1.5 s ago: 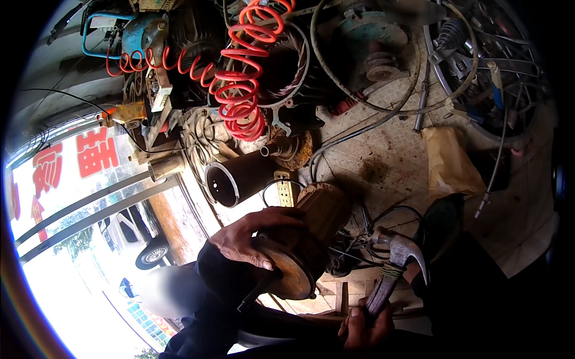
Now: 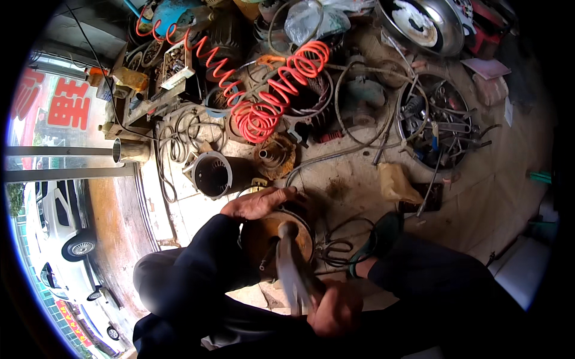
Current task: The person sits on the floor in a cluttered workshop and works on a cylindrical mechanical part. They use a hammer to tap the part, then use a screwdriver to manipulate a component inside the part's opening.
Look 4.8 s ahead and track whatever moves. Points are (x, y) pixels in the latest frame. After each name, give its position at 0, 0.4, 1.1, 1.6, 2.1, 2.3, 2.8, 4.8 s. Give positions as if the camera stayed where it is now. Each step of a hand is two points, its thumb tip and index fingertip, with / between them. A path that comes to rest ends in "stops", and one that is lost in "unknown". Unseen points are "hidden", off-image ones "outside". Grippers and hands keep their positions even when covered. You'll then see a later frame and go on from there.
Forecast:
rusty cylindrical pump motor: (274, 239) (283, 232) (273, 223) (277, 220) (286, 220) (286, 220) (281, 222) (290, 221)
claw hammer: (296, 269) (456, 272) hidden hidden hidden hidden hidden hidden
left hand: (295, 191)/(304, 203) (290, 184)/(291, 189) (244, 220)/(236, 204) (243, 215)/(243, 203) (253, 214)/(252, 200) (252, 214)/(253, 201) (248, 216)/(249, 203) (247, 213)/(259, 211)
right hand: (308, 290)/(320, 285) (418, 304)/(434, 291) (417, 256)/(418, 262) (454, 246)/(454, 248) (518, 229)/(522, 220) (515, 232)/(519, 224) (514, 235)/(517, 227) (349, 214)/(346, 220)

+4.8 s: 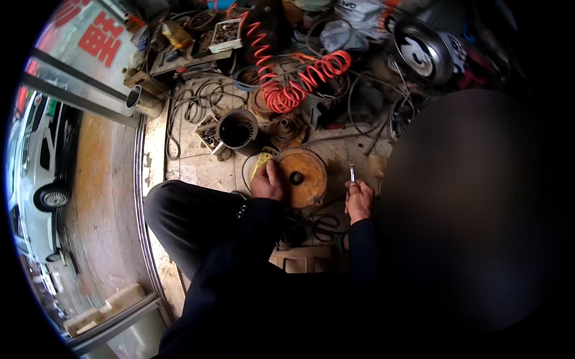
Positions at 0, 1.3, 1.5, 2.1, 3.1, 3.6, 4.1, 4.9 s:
rusty cylindrical pump motor: (298, 178) (275, 175) (274, 176) (279, 180) (288, 180) (301, 177) (302, 178) (306, 183)
small metal wrench: hidden (315, 198) (316, 197) (315, 197) (321, 196) (315, 219) (306, 214) (329, 209)
left hand: (265, 162)/(271, 167) (248, 157)/(253, 169) (247, 159)/(252, 171) (252, 161)/(259, 166) (263, 160)/(266, 162) (276, 158)/(279, 157) (292, 158)/(285, 147) (289, 169)/(287, 167)
right hand: (343, 185)/(339, 190) (318, 198)/(316, 208) (317, 196)/(317, 207) (317, 196)/(318, 209) (320, 196)/(321, 211) (317, 220)/(320, 234) (306, 214)/(308, 230) (334, 211)/(344, 217)

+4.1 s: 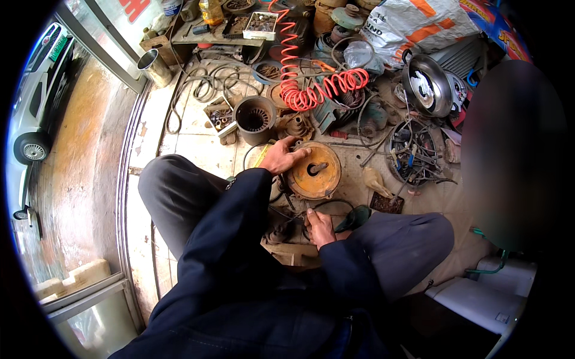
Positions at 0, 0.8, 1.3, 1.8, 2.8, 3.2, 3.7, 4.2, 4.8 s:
rusty cylindrical pump motor: (313, 171) (314, 178) (330, 184) (337, 190) (331, 171) (327, 174) (312, 167) (309, 168) (314, 170)
small metal wrench: (308, 208) (330, 206) hidden hidden (336, 207) (325, 213) (321, 207) stops
left hand: (310, 151)/(299, 141) (301, 161)/(298, 160) (325, 180)/(315, 180) (350, 173)/(342, 165) (325, 151)/(320, 151) (312, 151)/(305, 150) (302, 147)/(297, 143) (304, 143)/(299, 145) (308, 146)/(304, 146)
right hand: (308, 208)/(308, 224) (335, 208)/(342, 216) (363, 204)/(365, 207) (325, 224)/(323, 234) (337, 207)/(343, 221) (324, 215)/(320, 227) (322, 209)/(313, 220) (324, 204)/(319, 217) (324, 206)/(318, 220)

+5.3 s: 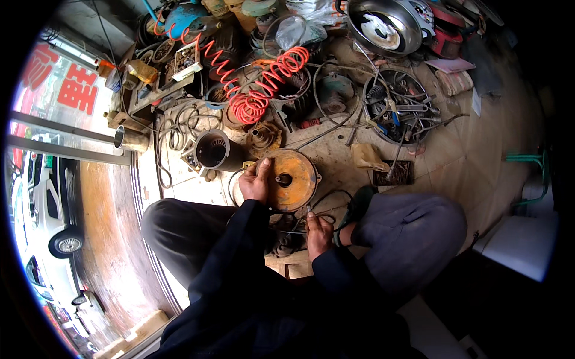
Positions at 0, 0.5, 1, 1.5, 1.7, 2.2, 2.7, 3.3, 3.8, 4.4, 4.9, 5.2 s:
rusty cylindrical pump motor: (287, 180) (295, 173) (297, 176) (295, 170) (285, 172) (285, 173) (287, 172) (290, 175) (294, 172) (294, 170) (293, 176) (288, 176)
small metal wrench: (309, 210) (332, 200) (322, 191) (331, 207) (307, 212) (305, 210) (306, 207) (309, 210) (304, 217) (319, 186) (354, 180) (307, 215)
left hand: (267, 160)/(268, 159) (274, 151)/(273, 153) (270, 157)/(275, 156) (255, 156)/(255, 152) (265, 153)/(268, 152) (265, 154)/(268, 155) (266, 155)/(269, 157) (265, 157)/(268, 162) (269, 155)/(274, 161) (263, 161)/(272, 164) (249, 182)/(255, 180) (266, 159)/(265, 158)
right hand: (310, 212)/(309, 226) (323, 204)/(323, 217) (310, 195)/(313, 203) (326, 211)/(323, 219) (307, 215)/(308, 226) (306, 211)/(307, 224) (308, 207)/(310, 221) (310, 210)/(311, 226) (308, 218)/(316, 227) (311, 191)/(317, 203) (352, 183)/(344, 193) (308, 217)/(308, 228)

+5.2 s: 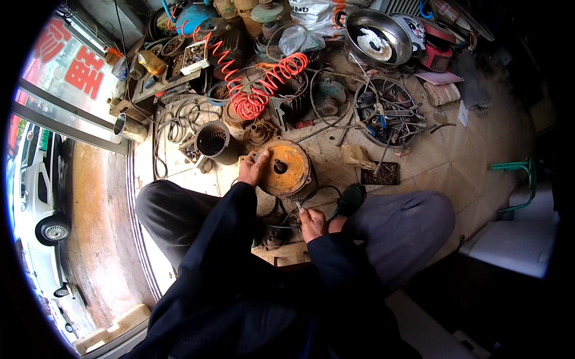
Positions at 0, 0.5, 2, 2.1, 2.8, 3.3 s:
rusty cylindrical pump motor: (284, 170) (285, 170) (296, 170) stops
small metal wrench: (299, 206) (297, 208) (320, 187) (319, 185) (346, 160) (301, 204)
left hand: (264, 151)/(263, 152) (264, 151)/(264, 151) (269, 150)/(278, 150) (268, 151)/(277, 151) (256, 175)/(263, 175) (275, 153)/(271, 147)
right hand: (301, 209)/(300, 219) (294, 206)/(294, 218) (310, 192)/(312, 203) (310, 190)/(312, 201) (341, 161)/(336, 171) (302, 205)/(300, 219)

